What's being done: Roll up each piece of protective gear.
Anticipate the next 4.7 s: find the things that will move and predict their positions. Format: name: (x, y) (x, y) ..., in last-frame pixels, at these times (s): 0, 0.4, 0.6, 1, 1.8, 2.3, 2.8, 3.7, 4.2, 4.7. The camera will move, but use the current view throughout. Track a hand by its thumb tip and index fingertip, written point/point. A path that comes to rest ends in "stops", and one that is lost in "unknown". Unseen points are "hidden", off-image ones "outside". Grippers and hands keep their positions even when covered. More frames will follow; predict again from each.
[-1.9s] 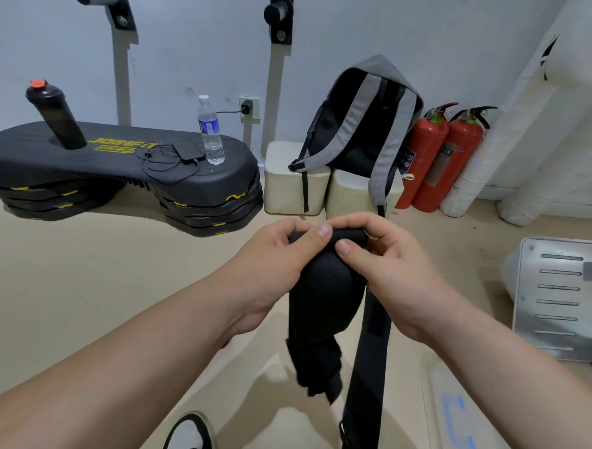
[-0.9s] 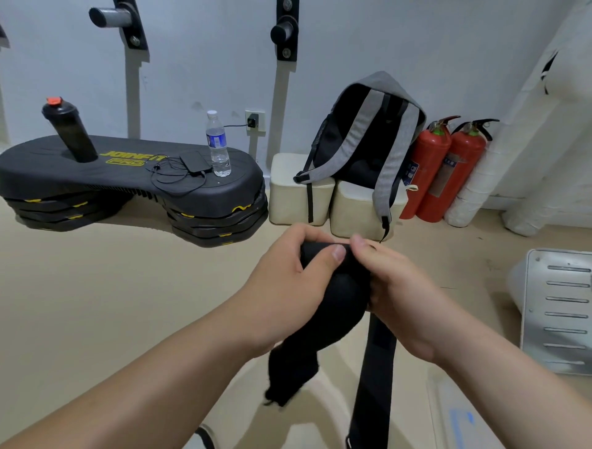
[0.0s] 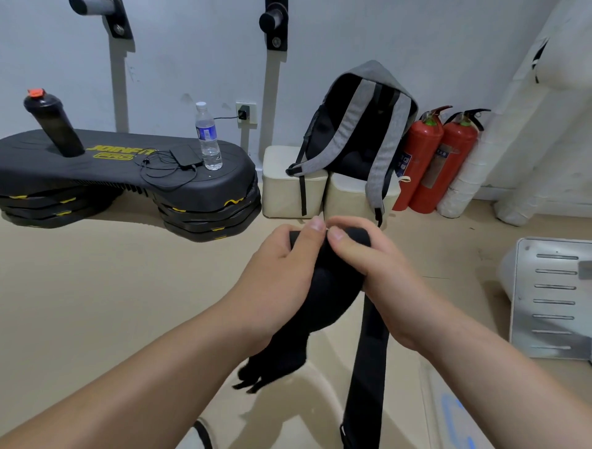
black wrist wrap with white X logo: (326, 292) (330, 301) (331, 294) (319, 300) (331, 301) (333, 313) (328, 293) (325, 287) (334, 312) (316, 293)
left hand: (320, 213)/(327, 239) (336, 238)/(330, 236) (329, 261)/(335, 230) (325, 224)/(328, 238) (323, 261)/(325, 235) (323, 220)/(327, 230) (322, 263)/(334, 219) (339, 248)/(332, 218) (344, 251)/(331, 219) (319, 230)/(313, 209)
right hand: (325, 232)/(322, 220) (355, 210)/(314, 229) (346, 211)/(310, 238) (326, 248)/(324, 228) (329, 235)/(320, 232) (326, 221)/(317, 225) (335, 217)/(307, 234) (331, 217)/(299, 236) (321, 232)/(312, 243) (327, 224)/(300, 235)

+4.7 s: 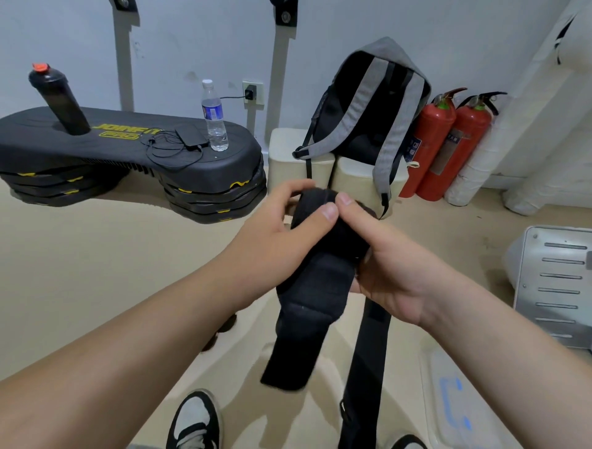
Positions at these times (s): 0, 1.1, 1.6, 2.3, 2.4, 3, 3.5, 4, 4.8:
black wrist wrap with white X logo: (324, 268) (324, 250) (333, 237) (347, 224) (345, 224) (341, 235) (352, 246) (322, 240) (254, 294)
left hand: (329, 205)/(322, 185) (337, 204)/(339, 233) (341, 228)/(330, 193) (326, 239)/(319, 247) (329, 241)/(322, 252) (344, 246)/(332, 244) (342, 241)/(319, 201) (336, 252)/(318, 211) (251, 301)/(251, 277)
right hand: (336, 199)/(308, 211) (341, 261)/(336, 215) (346, 191)/(312, 213) (348, 201)/(329, 208) (346, 202)/(327, 211) (341, 216)/(315, 230) (357, 212)/(324, 255) (373, 228)/(352, 271) (264, 293)/(264, 307)

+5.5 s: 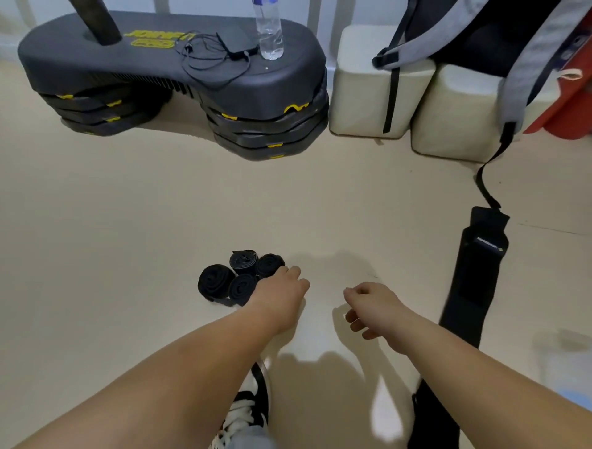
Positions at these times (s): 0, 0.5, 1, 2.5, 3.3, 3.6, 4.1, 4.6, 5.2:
black wrist wrap with white X logo: (291, 288) (279, 305) stops
black wrist wrap pair with white lettering and thumb loops: (468, 301) (468, 301) (489, 338) (446, 368) (450, 363) (457, 368) (576, 339) hidden outside
left hand: (291, 297)/(296, 288) (411, 341)/(408, 330) (440, 366)/(423, 356) (419, 317)/(412, 309) (418, 315)/(413, 322) (432, 311)/(423, 317) (539, 262)/(529, 255) unknown
right hand: (351, 291)/(347, 304) (469, 358)/(466, 365) (469, 362)/(458, 371) (455, 306)/(459, 312) (436, 317)/(434, 315) (436, 298)/(433, 312) (521, 220)/(507, 223) unknown

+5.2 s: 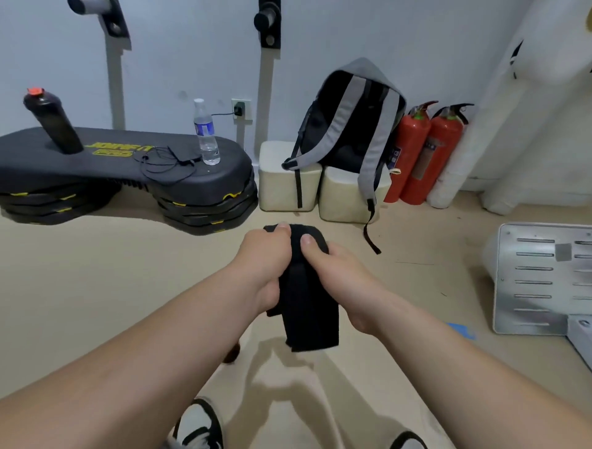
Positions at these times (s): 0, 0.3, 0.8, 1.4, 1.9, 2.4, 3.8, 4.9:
black wrist wrap pair with white lettering and thumb loops: (303, 282) (296, 242) (343, 268) (298, 256) (340, 270) (333, 264) (336, 269) (323, 276)
left hand: (284, 227)/(292, 235) (281, 198)/(280, 203) (342, 268)/(353, 268) (278, 225)/(286, 218) (330, 241)/(330, 257) (315, 220)/(307, 244) (310, 231)/(334, 221) (321, 219)/(325, 237)
right hand: (304, 235)/(292, 255) (302, 225)/(297, 240) (365, 207)/(357, 221) (309, 249)/(302, 258) (340, 227)/(328, 234) (343, 231)/(326, 235) (336, 243)/(341, 229) (324, 236)/(322, 234)

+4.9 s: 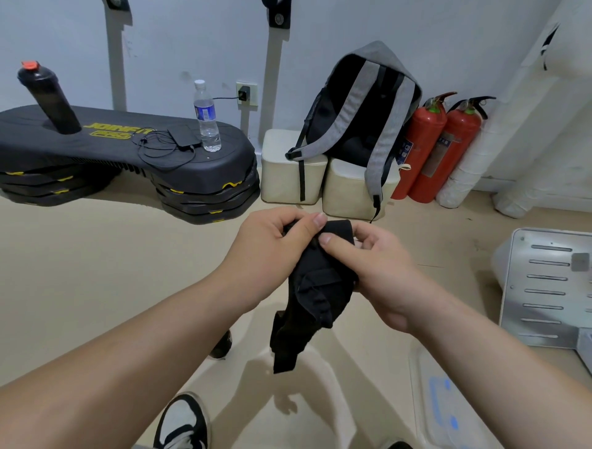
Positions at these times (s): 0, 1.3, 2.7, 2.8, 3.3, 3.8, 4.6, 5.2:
black wrist wrap pair with white lettering and thumb loops: (316, 282) (308, 299) (304, 314) (307, 309) (331, 287) (313, 310) (304, 310) (320, 283)
left hand: (317, 218)/(321, 239) (311, 240)/(317, 239) (313, 232)/(314, 243) (309, 236)/(315, 241) (304, 257)/(321, 248) (322, 251)/(307, 243) (317, 245)/(308, 237) (309, 222)/(316, 231)
right hand: (320, 238)/(319, 235) (322, 245)/(323, 230) (324, 233)/(304, 251) (325, 237)/(306, 253) (336, 232)/(327, 231) (320, 233)/(312, 232) (321, 242)/(308, 223) (320, 238)/(312, 225)

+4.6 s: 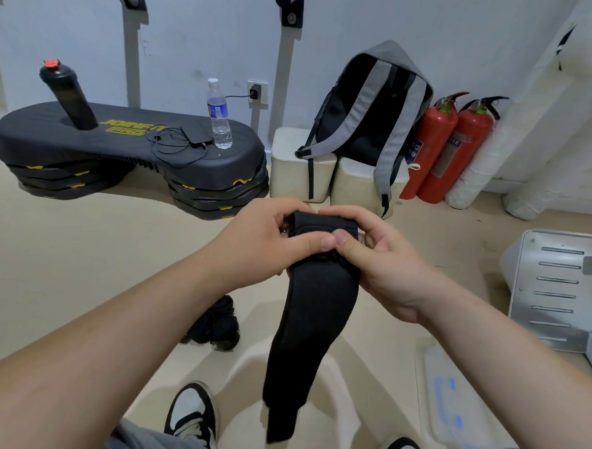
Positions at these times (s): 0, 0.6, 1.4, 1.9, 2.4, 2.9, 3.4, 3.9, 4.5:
black wrist wrap pair with white lettering and thumb loops: (315, 301) (330, 276) (330, 275) (323, 291) (324, 271) (331, 291) (313, 286) (326, 258) (324, 269)
left hand: (329, 239)/(320, 231) (322, 217)/(328, 226) (334, 222)/(340, 220) (317, 202)/(324, 217) (331, 210)/(331, 206) (316, 193)/(343, 240) (328, 219)/(322, 198) (310, 191)/(333, 217) (325, 194)/(336, 220)
right hand: (333, 236)/(320, 218) (331, 233)/(324, 220) (331, 238)/(329, 219) (320, 237)/(330, 204) (341, 208)/(315, 208) (325, 247)/(323, 225) (339, 203)/(304, 216) (329, 221)/(322, 220) (321, 206)/(313, 205)

